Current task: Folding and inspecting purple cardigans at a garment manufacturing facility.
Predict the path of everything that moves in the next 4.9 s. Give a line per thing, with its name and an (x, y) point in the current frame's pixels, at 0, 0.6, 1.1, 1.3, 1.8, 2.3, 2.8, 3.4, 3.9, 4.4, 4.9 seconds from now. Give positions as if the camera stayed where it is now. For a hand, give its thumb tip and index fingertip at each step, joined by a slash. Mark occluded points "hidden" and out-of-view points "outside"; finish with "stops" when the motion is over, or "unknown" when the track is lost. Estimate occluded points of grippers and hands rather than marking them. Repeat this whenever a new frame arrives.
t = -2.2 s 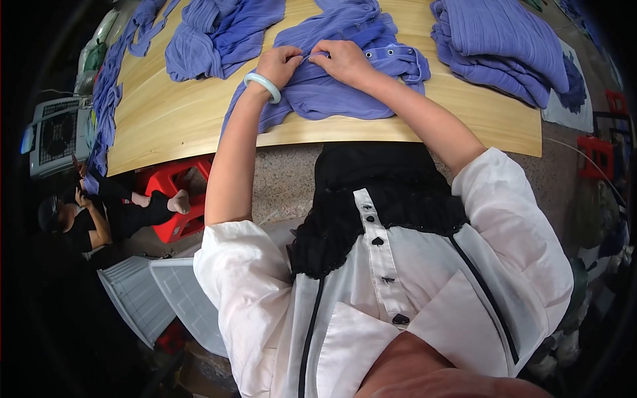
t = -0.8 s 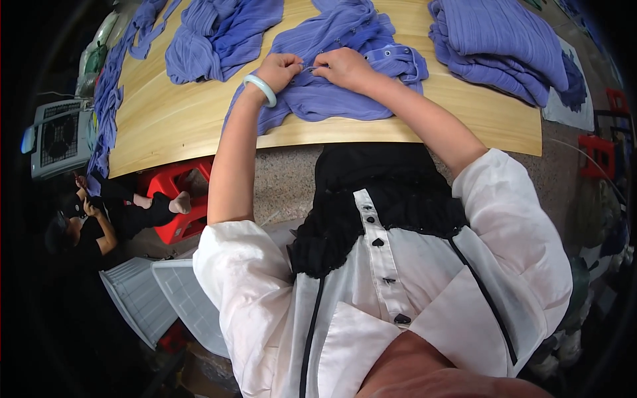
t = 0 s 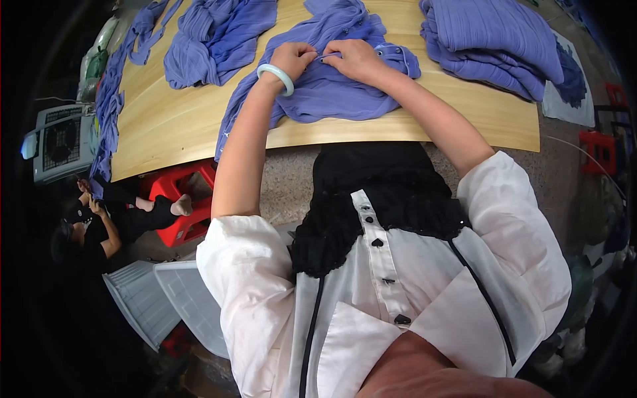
left hand: (315, 54)/(313, 53) (315, 53)/(314, 56) (310, 56)/(309, 58) (313, 54)/(310, 57) (330, 42)/(327, 41) (327, 41)/(324, 44) (323, 47)/(322, 51) (341, 38)/(332, 36) (335, 48)/(328, 46) (314, 64)/(314, 64) (316, 87)/(313, 80)
right hand: (326, 60)/(327, 55) (325, 58)/(327, 54) (338, 62)/(339, 52) (347, 58)/(346, 51) (343, 48)/(343, 43) (339, 47)/(338, 43) (345, 55)/(347, 49) (363, 43)/(361, 39) (366, 17)/(362, 9) (347, 19)/(340, 10) (388, 30)/(385, 25)

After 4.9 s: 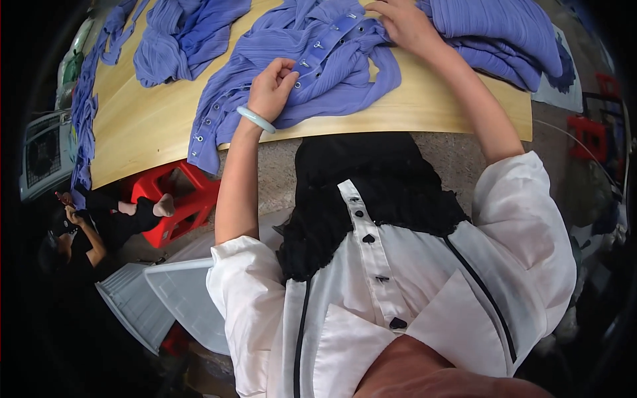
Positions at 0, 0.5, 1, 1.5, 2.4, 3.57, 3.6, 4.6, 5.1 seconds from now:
purple cardigan with metal clasps: (307, 69) (303, 71) (304, 70) (301, 54) (302, 66) (300, 85) (300, 85) (293, 70) (290, 63)
metal thread snips: hidden hidden hidden hidden hidden outside outside (421, 6) (368, 81)
left hand: (297, 74)/(294, 67) (299, 77)/(297, 71) (300, 78)/(296, 71) (309, 62)/(305, 53) (291, 85)/(289, 82) (330, 127)/(327, 115) (330, 128)/(327, 116) (328, 109)/(324, 100) (288, 65)/(286, 59)
right hand: (377, 12)/(373, 7) (324, 69)/(322, 55) (314, 62)/(318, 55) (315, 55)/(318, 53) (426, 18)/(424, 16) outside outside outside (373, 92)/(354, 75)

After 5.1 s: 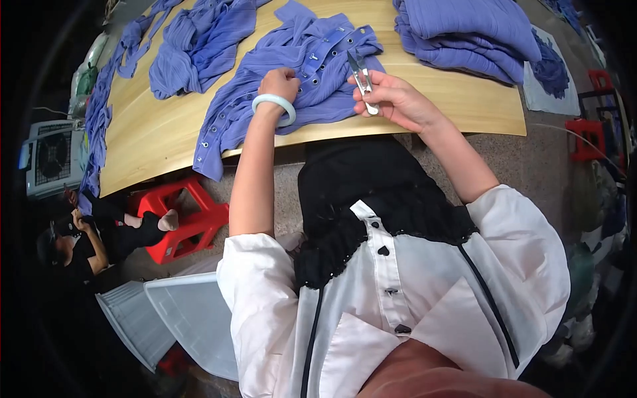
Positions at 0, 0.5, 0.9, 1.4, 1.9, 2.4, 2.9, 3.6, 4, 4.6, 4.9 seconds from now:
metal thread snips: (362, 82) (349, 68) (340, 59) (322, 63) (376, 46) (394, 53) (410, 60) stops
left hand: (294, 79)/(293, 74) (296, 78)/(294, 69) (296, 69)/(298, 67) (296, 68)/(301, 65) (289, 68)/(296, 70) (286, 66)/(288, 75) (302, 65)/(300, 70) (302, 64)/(298, 72) (309, 69)/(304, 69) (306, 64)/(303, 65) (306, 62)/(303, 62)
right hand: (368, 92)/(351, 80) (348, 73)/(341, 62) (344, 67)/(337, 51) (328, 69)/(320, 55) (379, 54)/(377, 38) (385, 62)/(383, 53) (322, 66)/(321, 61) (328, 73)/(326, 67) (324, 75)/(325, 70) (317, 64)/(319, 58) (322, 77)/(324, 70)

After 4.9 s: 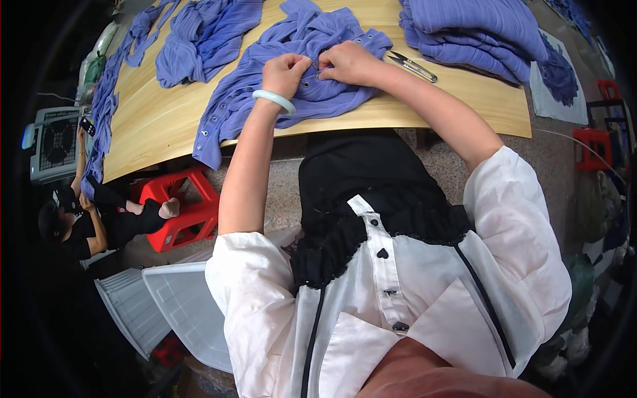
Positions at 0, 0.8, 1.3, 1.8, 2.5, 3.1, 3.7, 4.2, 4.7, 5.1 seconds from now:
left hand: (308, 61)/(305, 60) (309, 62)/(306, 65) (313, 72)/(305, 72) (281, 86)/(276, 75) (315, 62)/(309, 60) (314, 57)/(311, 59) (312, 56)/(309, 60) (332, 48)/(328, 47) (329, 45)/(326, 48) (334, 43)/(330, 45)
right hand: (322, 77)/(325, 69) (319, 65)/(320, 58) (327, 70)/(327, 66) (343, 63)/(336, 62) (331, 64)/(330, 62) (326, 57)/(328, 54) (348, 60)/(349, 51) (346, 50)/(344, 46) (343, 54)/(344, 49) (362, 54)/(363, 48)

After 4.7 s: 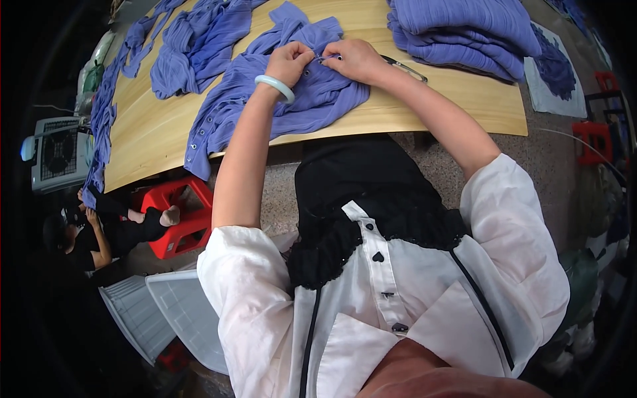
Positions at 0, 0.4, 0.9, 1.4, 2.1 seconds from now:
left hand: (313, 54)/(311, 57) (318, 51)/(314, 53) (332, 45)/(329, 44) (329, 44)/(326, 47) (344, 43)/(331, 43)
right hand: (326, 63)/(328, 56) (346, 62)/(348, 55) (344, 50)/(345, 44) (339, 54)/(341, 47) (355, 54)/(358, 48)

